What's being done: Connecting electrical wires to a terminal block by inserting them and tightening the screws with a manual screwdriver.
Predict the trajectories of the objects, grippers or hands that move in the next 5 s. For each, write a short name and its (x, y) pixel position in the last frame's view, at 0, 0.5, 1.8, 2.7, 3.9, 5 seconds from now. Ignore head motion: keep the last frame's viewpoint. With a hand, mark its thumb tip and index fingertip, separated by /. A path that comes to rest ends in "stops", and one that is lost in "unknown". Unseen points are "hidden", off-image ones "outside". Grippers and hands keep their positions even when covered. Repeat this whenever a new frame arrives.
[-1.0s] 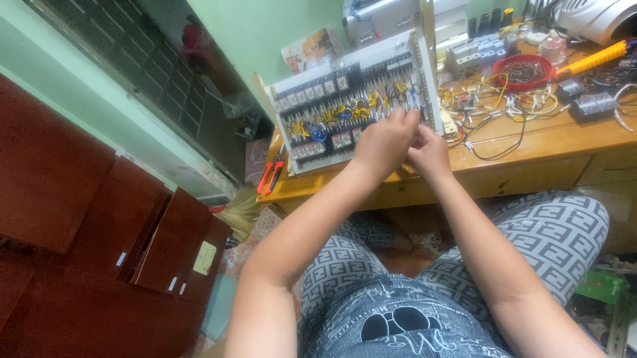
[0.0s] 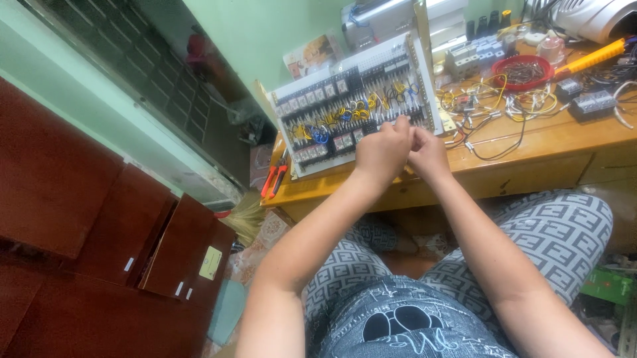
orange and blue screwdriver: hidden hidden hidden hidden (396, 134) (361, 174)
left hand: (407, 133)/(397, 134) (411, 134)/(403, 118) (408, 136)/(404, 123) (399, 137)/(403, 99) (406, 137)/(392, 128) (349, 181)/(352, 175)

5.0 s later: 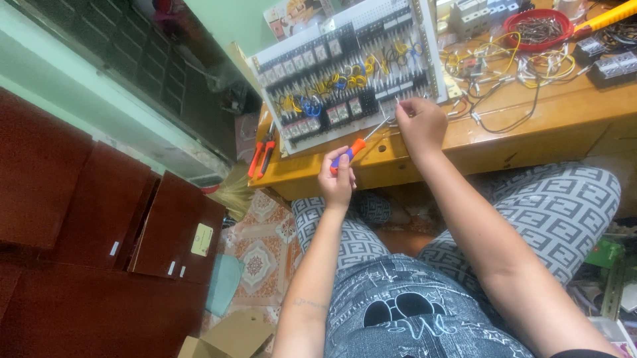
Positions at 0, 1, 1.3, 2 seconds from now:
orange and blue screwdriver: (356, 148) (353, 147) (364, 121) (389, 103)
left hand: (344, 156)/(346, 150) (342, 158)/(343, 151) (365, 132)/(353, 124) (398, 108)/(386, 101)
right hand: (398, 108)/(398, 107) (395, 104)/(396, 103) (394, 102)/(399, 86) (394, 102)/(400, 85)

